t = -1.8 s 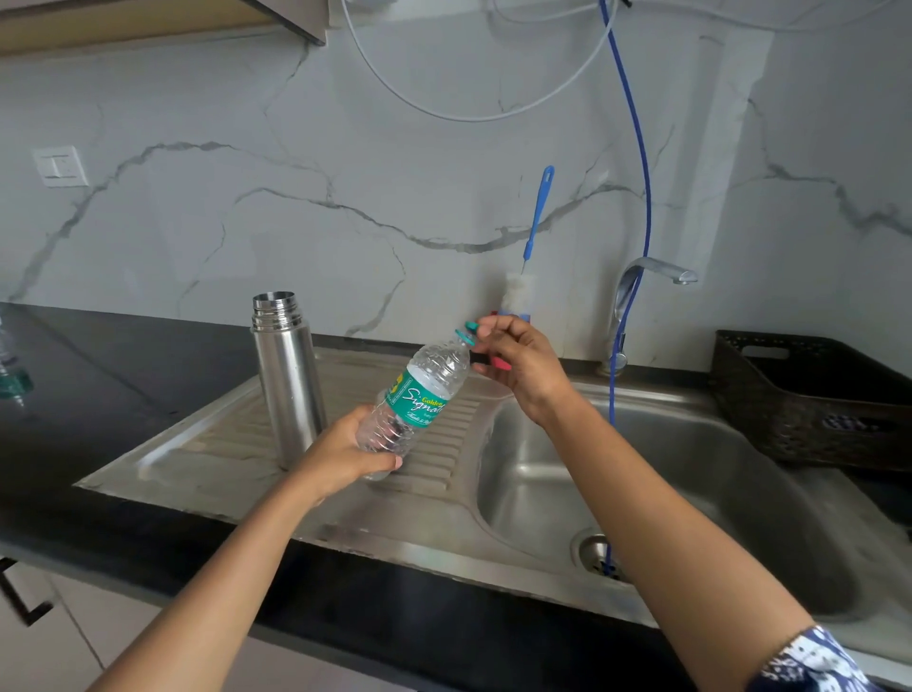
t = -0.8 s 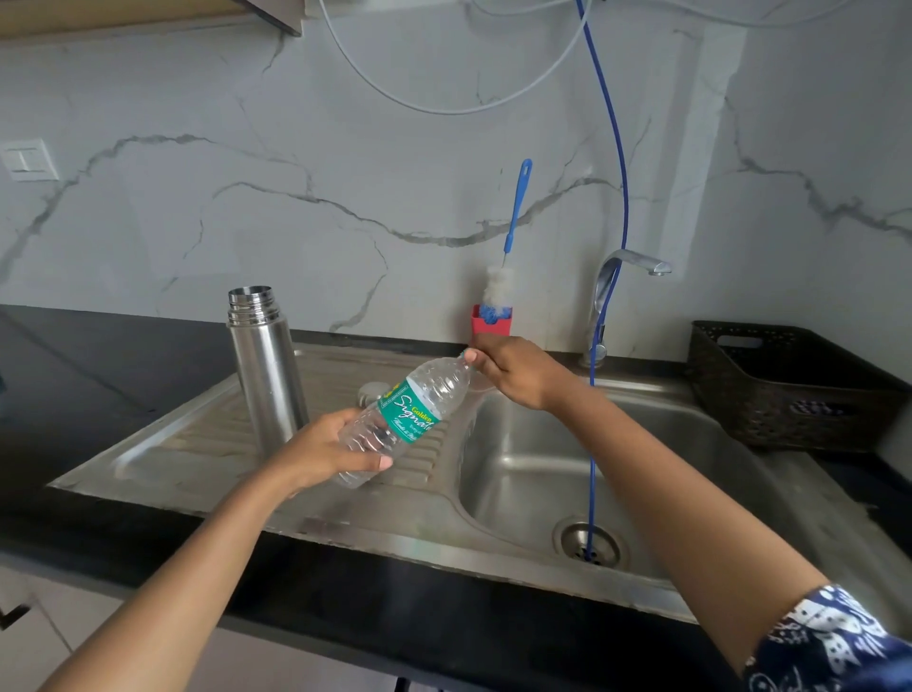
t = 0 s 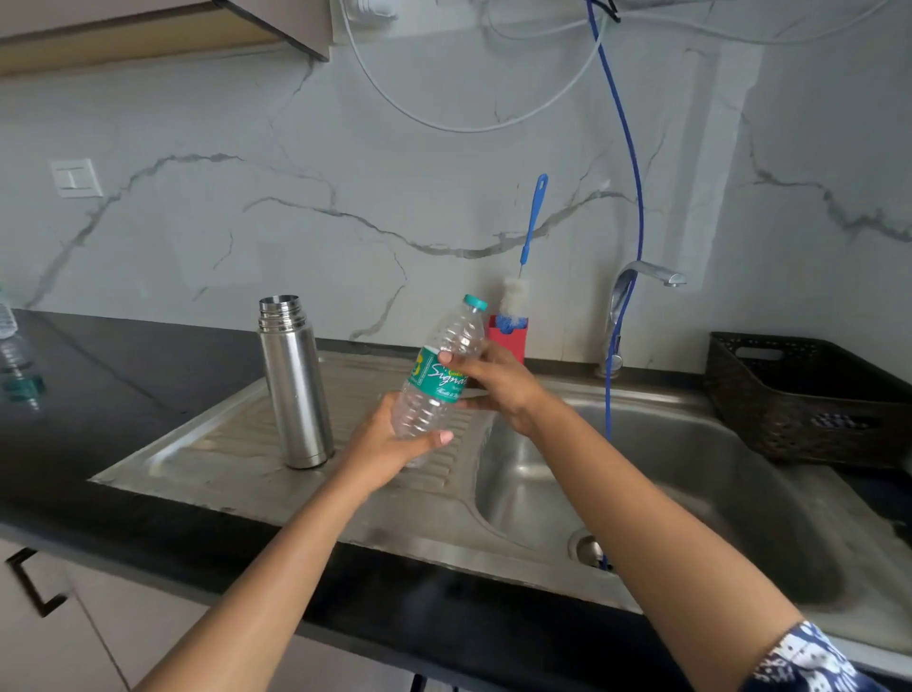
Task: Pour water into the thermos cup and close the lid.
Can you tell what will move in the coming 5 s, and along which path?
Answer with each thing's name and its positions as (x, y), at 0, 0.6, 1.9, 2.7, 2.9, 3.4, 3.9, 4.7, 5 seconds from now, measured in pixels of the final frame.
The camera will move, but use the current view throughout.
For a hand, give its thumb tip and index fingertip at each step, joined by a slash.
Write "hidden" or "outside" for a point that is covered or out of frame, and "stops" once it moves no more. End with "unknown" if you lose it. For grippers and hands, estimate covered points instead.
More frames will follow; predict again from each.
clear plastic water bottle with teal label: (439, 374) (371, 325) (332, 331) stops
small teal bottle cap: (475, 302) (383, 271) (329, 284) stops
stainless steel thermos body: (295, 382) (295, 379) (295, 372) (296, 375) (296, 375) (343, 389) (386, 398) (382, 404) (383, 405)
black thermos stopper: hidden (384, 435) (384, 435) (380, 437) (381, 435) (362, 273) (375, 283) (375, 313) (375, 315)
left hand: (458, 438)/(421, 396) (320, 369)/(283, 338) (318, 365)/(289, 337) (317, 366)/(294, 347) (318, 366)/(295, 349) (371, 378)/(341, 353) (418, 385)/(384, 353) (397, 398)/(388, 367) (400, 401)/(390, 366)
right hand: (438, 360)/(444, 350) (354, 306)/(382, 301) (313, 326)/(344, 308) (386, 458)/(371, 425) (387, 453)/(371, 422) (368, 291)/(352, 256) (392, 300)/(349, 273) (328, 272)/(382, 299) (380, 324)/(345, 312)

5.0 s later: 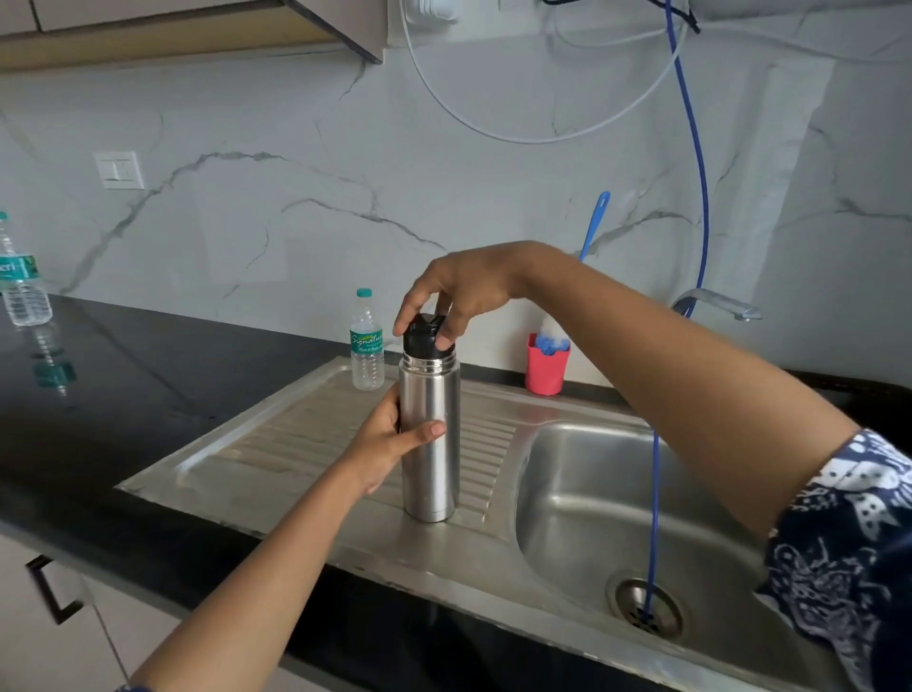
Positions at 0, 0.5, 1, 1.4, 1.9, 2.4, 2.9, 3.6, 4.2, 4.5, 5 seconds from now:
steel thermos cup lid: hidden hidden hidden hidden hidden hidden hidden (447, 305) (441, 342) stops
left hand: (452, 434)/(435, 389) (454, 429)/(436, 386) (453, 430)/(437, 390) (458, 428)/(434, 391) (461, 428)/(437, 392) (452, 446)/(432, 399) (448, 457)/(428, 415) (450, 466)/(431, 424) (449, 466)/(432, 421) (450, 466)/(432, 421) (456, 461)/(437, 416)
right hand: (434, 348)/(396, 332) (451, 349)/(406, 330) (410, 338)/(410, 321) (402, 320)/(442, 318) (406, 336)/(430, 324) (441, 268)/(439, 318) (428, 443)/(417, 427) (460, 327)/(417, 288) (384, 321)/(456, 311) (465, 350)/(409, 323) (394, 331)/(449, 313)

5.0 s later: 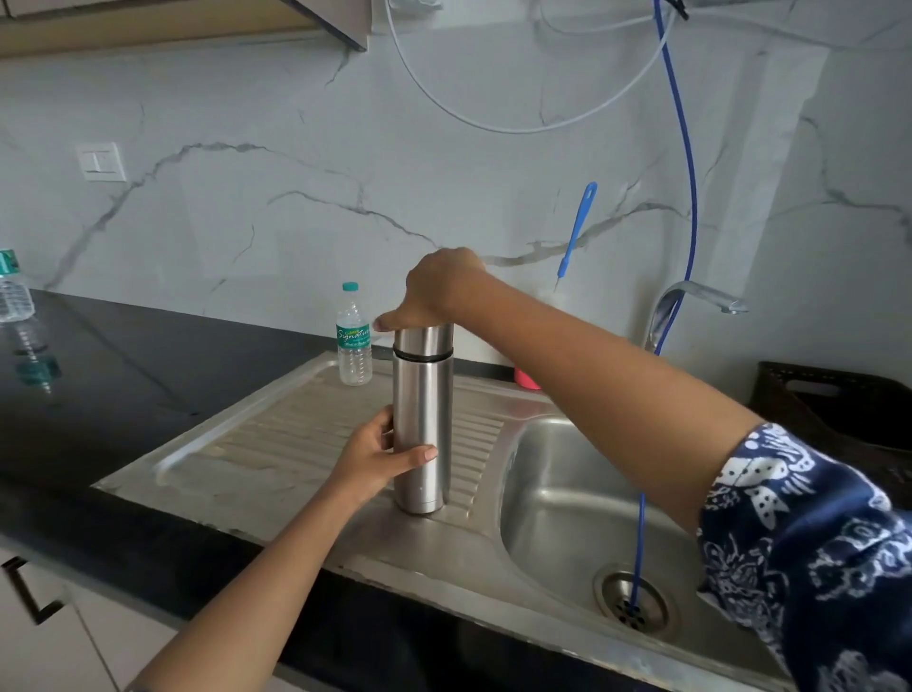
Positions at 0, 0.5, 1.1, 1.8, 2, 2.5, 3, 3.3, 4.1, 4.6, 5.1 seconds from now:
stainless steel thermos body: (423, 427) (421, 427) (422, 427) (420, 428) (420, 427) (422, 427) (428, 422) (437, 423) (441, 419) (414, 329) (419, 340)
steel thermos cup lid: (423, 335) (421, 333) (422, 333) (420, 334) (419, 333) (418, 331) (429, 329) (438, 329) (443, 327) (419, 258) (422, 280)
left hand: (438, 457)/(420, 412) (437, 463)/(421, 413) (436, 457)/(420, 411) (436, 458)/(419, 411) (438, 459)/(420, 411) (441, 457)/(420, 413) (420, 454)/(420, 404) (440, 463)/(435, 418) (439, 475)/(431, 419) (413, 366)/(405, 334) (420, 370)/(408, 341)
right hand: (373, 325)/(431, 307) (400, 333)/(411, 318) (386, 330)/(433, 316) (402, 346)/(409, 318) (389, 345)/(401, 317) (370, 325)/(415, 307) (435, 344)/(419, 309) (416, 357)/(447, 318) (435, 395)/(446, 368) (409, 304)/(415, 291) (417, 318)/(419, 307)

